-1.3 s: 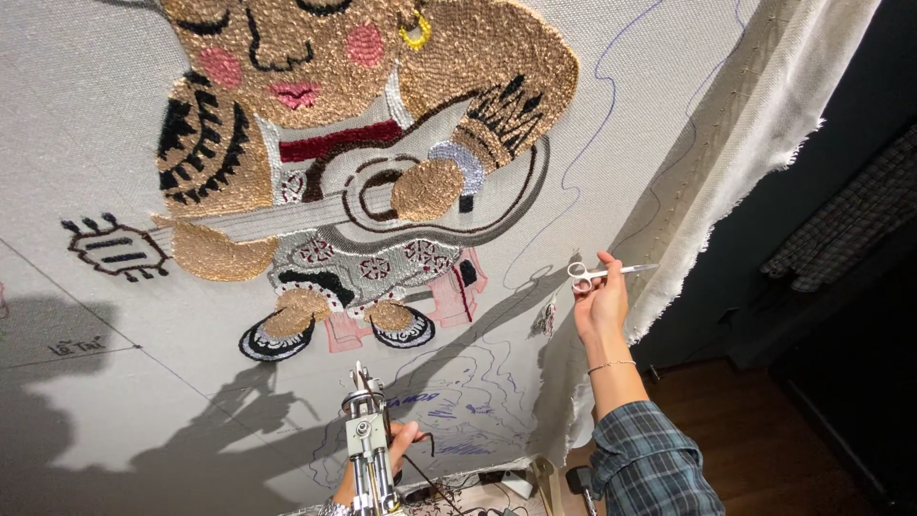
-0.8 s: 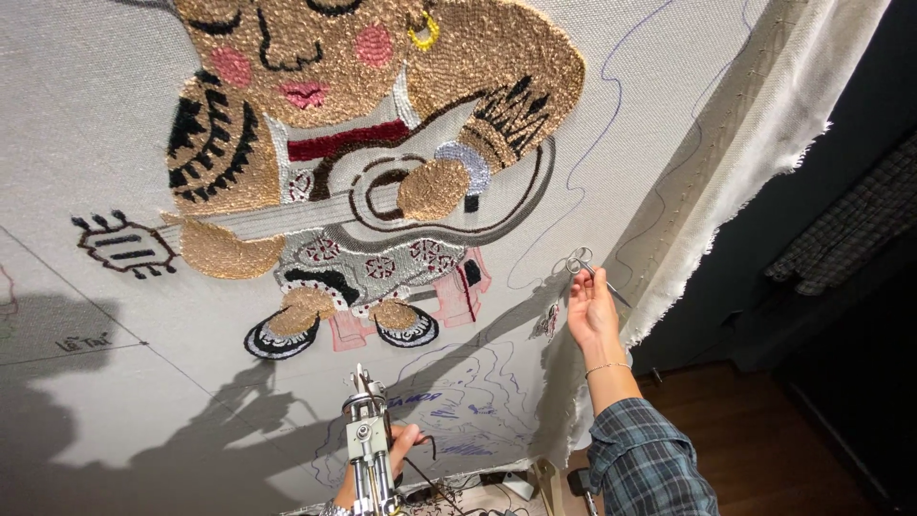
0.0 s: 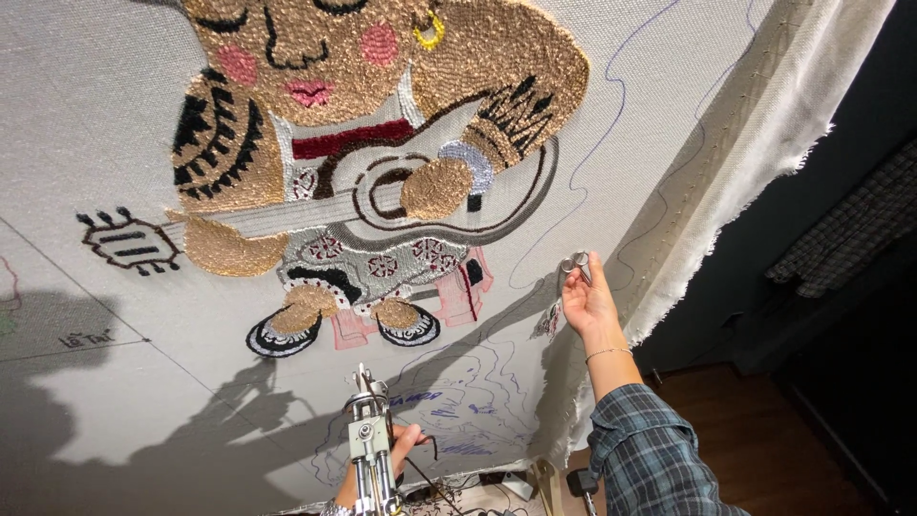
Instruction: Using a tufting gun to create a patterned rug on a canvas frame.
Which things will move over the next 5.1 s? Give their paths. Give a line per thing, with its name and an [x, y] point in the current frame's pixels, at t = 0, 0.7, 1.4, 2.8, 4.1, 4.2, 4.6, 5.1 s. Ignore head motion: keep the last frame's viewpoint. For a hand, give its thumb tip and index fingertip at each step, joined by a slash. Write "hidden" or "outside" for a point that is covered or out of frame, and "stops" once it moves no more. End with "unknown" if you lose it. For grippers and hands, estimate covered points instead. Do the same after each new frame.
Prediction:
small silver scissors: [579, 268] [572, 267] [573, 270] [567, 271] [562, 279] stops
metal tufting gun: [370, 443] [366, 447] [364, 449] [367, 446] [379, 483] [384, 489] [383, 512] [407, 484]
dark yarn strand: [428, 441] [427, 444] [425, 447] [428, 444] [414, 470] [419, 485] [389, 495] [452, 401]
left hand: [417, 428]/[420, 443] [413, 432]/[417, 446] [411, 433]/[414, 448] [413, 429]/[416, 447] [419, 438]/[421, 425] [424, 444]/[417, 409] [412, 463]/[386, 396] [367, 425]/[344, 387]
right hand: [595, 252]/[582, 262] [583, 252]/[583, 262] [585, 268]/[578, 270] [587, 252]/[587, 251] [500, 304]/[502, 296] [465, 342]/[464, 332] [390, 476]/[390, 483] [473, 410]/[466, 423]

